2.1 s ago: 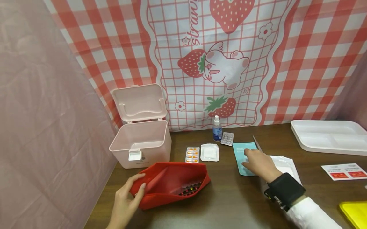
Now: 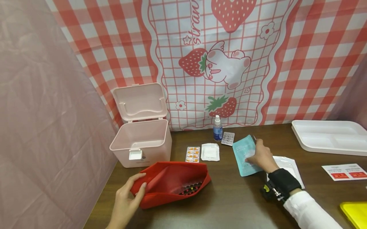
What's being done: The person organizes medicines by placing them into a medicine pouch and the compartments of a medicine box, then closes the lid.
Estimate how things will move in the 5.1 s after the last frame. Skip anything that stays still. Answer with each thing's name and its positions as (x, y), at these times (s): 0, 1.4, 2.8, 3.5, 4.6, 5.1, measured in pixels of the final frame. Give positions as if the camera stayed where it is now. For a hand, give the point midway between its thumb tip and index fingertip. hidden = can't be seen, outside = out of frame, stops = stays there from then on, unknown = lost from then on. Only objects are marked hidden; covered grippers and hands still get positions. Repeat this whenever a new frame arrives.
teal flat packet: (247, 156) (234, 149) (187, 147) (172, 170) (175, 182) (174, 180)
right hand: (254, 151) (243, 146) (203, 146) (193, 166) (190, 179) (186, 174)

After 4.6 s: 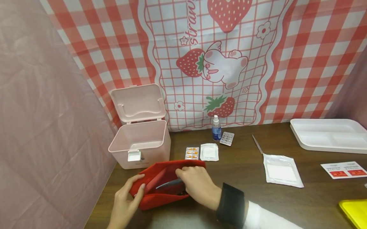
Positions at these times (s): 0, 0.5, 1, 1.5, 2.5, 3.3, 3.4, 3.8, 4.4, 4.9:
right hand: (189, 179) (185, 175) (184, 174) (183, 170) (222, 164) (270, 166) (273, 166) (282, 166) stops

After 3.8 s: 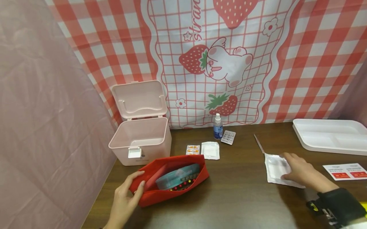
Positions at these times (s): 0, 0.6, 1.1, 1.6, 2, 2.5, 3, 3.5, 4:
large white gauze packet: (283, 170) (283, 170) (283, 172) (282, 170) (280, 169) (274, 166) (259, 159) (241, 156) (226, 151)
right hand: (283, 167) (285, 165) (284, 166) (283, 165) (281, 160) (278, 159) (267, 152) (253, 151) (242, 148)

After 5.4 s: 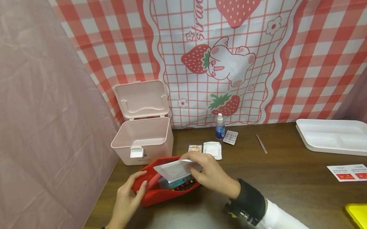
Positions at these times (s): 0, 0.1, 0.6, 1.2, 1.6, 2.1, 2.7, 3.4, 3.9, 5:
large white gauze packet: (175, 170) (174, 171) (174, 177) (175, 182) (174, 181) (176, 180) stops
right hand: (188, 164) (187, 164) (187, 170) (187, 175) (187, 174) (194, 171) (192, 165) (193, 168) stops

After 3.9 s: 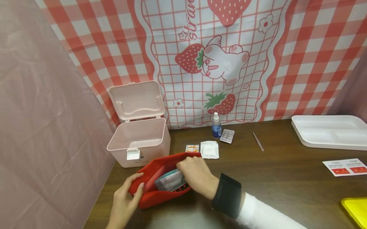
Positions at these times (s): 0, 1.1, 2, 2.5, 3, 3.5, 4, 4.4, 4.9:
right hand: (189, 169) (187, 168) (198, 142) (209, 144) (210, 151) (211, 149) (213, 151) (216, 152) (218, 149)

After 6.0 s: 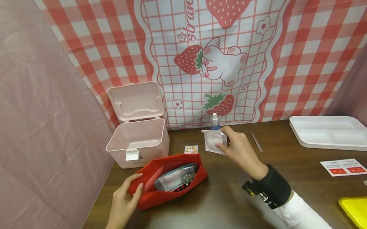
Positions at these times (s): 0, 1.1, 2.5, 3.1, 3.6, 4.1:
small white gauze packet: (214, 141) (178, 169) (170, 185) stops
right hand: (221, 139) (186, 167) (178, 177) (179, 181) (179, 172) (195, 154)

